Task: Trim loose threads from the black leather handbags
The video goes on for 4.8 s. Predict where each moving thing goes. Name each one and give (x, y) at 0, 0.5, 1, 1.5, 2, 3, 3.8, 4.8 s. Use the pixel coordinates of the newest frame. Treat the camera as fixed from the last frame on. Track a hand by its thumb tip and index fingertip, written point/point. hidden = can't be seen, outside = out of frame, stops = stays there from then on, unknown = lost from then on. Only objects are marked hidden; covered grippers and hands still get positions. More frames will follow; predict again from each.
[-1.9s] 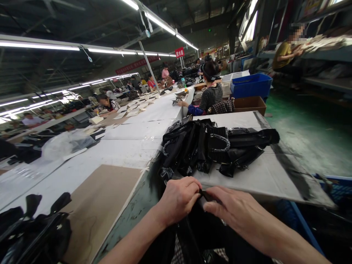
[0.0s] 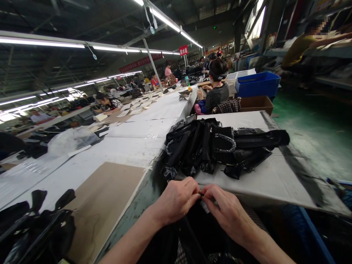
black leather handbag: (200, 232) (199, 242) (204, 240) (197, 236) (195, 234) (204, 239) stops
left hand: (197, 195)/(198, 198) (197, 198)/(191, 186) (190, 221)/(182, 196) (186, 210)/(183, 208) (181, 208)/(182, 206) (186, 205)/(192, 209) (190, 206)/(194, 210) (189, 208)/(186, 200)
right hand: (207, 199)/(205, 205) (198, 208)/(199, 196) (194, 196)/(186, 191) (201, 194)/(195, 190) (199, 197)/(193, 197) (205, 200)/(199, 199) (205, 203)/(196, 199) (198, 198)/(197, 201)

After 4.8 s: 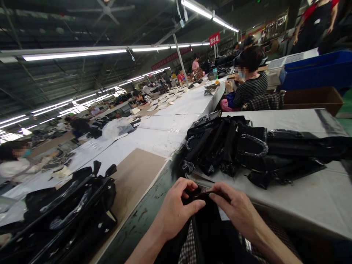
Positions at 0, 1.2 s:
left hand: (201, 201)/(199, 192) (201, 198)/(203, 201)
right hand: (211, 194)/(210, 196) (208, 194)/(202, 197)

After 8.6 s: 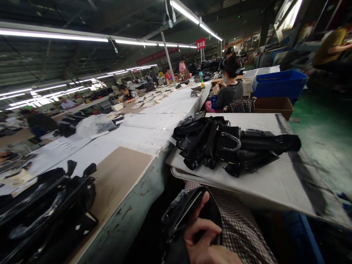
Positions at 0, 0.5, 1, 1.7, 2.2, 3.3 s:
black leather handbag: (187, 221) (192, 215) (184, 226) (178, 230) (184, 227) (188, 223)
left hand: (211, 234)/(213, 237) (207, 227)/(200, 233) (207, 225)/(206, 224) (169, 217)/(164, 202) (174, 211)/(174, 216) (177, 201)/(175, 213)
right hand: (193, 224)/(175, 213) (218, 210)/(213, 198) (197, 187)/(200, 195) (188, 186)/(191, 195) (191, 183)/(194, 192) (188, 185)/(192, 192)

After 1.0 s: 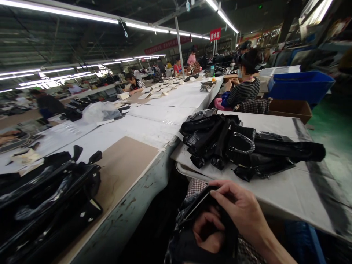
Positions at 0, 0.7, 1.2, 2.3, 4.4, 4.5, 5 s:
black leather handbag: (199, 231) (195, 236) (200, 232) (204, 228) (214, 235) (216, 239) (225, 262)
left hand: (226, 233)/(224, 232) (186, 221)/(179, 203) (188, 213)/(187, 218) (191, 202)/(189, 215) (197, 194)/(212, 189) (206, 207)/(222, 202) (222, 213)/(226, 215)
right hand: (215, 191)/(219, 200) (205, 188)/(208, 197) (208, 185)/(210, 194) (205, 187)/(208, 195) (231, 237)/(217, 204) (231, 242)/(218, 206) outside/(226, 218)

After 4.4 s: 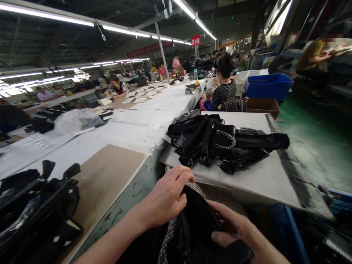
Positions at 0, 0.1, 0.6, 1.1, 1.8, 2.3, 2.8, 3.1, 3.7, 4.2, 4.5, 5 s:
black leather handbag: (198, 231) (200, 235) (208, 255) outside (208, 259) (202, 252) (195, 238) (196, 236) (196, 235) (194, 226) (192, 225) (188, 230)
left hand: (180, 194)/(194, 186) (189, 206)/(202, 197) (205, 208)/(208, 209) (212, 217)/(209, 217) (212, 210)/(208, 214) (211, 215)/(205, 218) (198, 205)/(197, 207) (201, 202)/(198, 205) (196, 210)/(200, 193) (188, 199)/(193, 195) (183, 199)/(191, 196) (185, 203)/(190, 196)
right hand: (213, 230)/(202, 201) (214, 234)/(203, 203) (223, 257)/(210, 213) (226, 256)/(214, 227) (228, 250)/(216, 226) (215, 233)/(204, 211) (210, 221)/(201, 202) (210, 222)/(203, 199) (198, 211)/(195, 201) (201, 201)/(194, 194) (200, 203)/(196, 195) (199, 202)/(196, 203)

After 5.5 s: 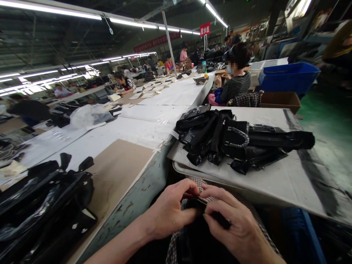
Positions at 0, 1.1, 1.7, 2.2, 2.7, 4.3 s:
black leather handbag: (200, 239) (206, 235) (205, 233) (208, 236) (211, 231) hidden
left hand: (196, 210)/(203, 200) (204, 206)/(205, 197) (202, 198)/(201, 200) (203, 203)/(207, 202) (206, 196)/(214, 199) unknown
right hand: (212, 212)/(207, 220) (220, 208)/(217, 211) (218, 205)/(216, 209) (221, 204)/(220, 211) (219, 207)/(212, 198) unknown

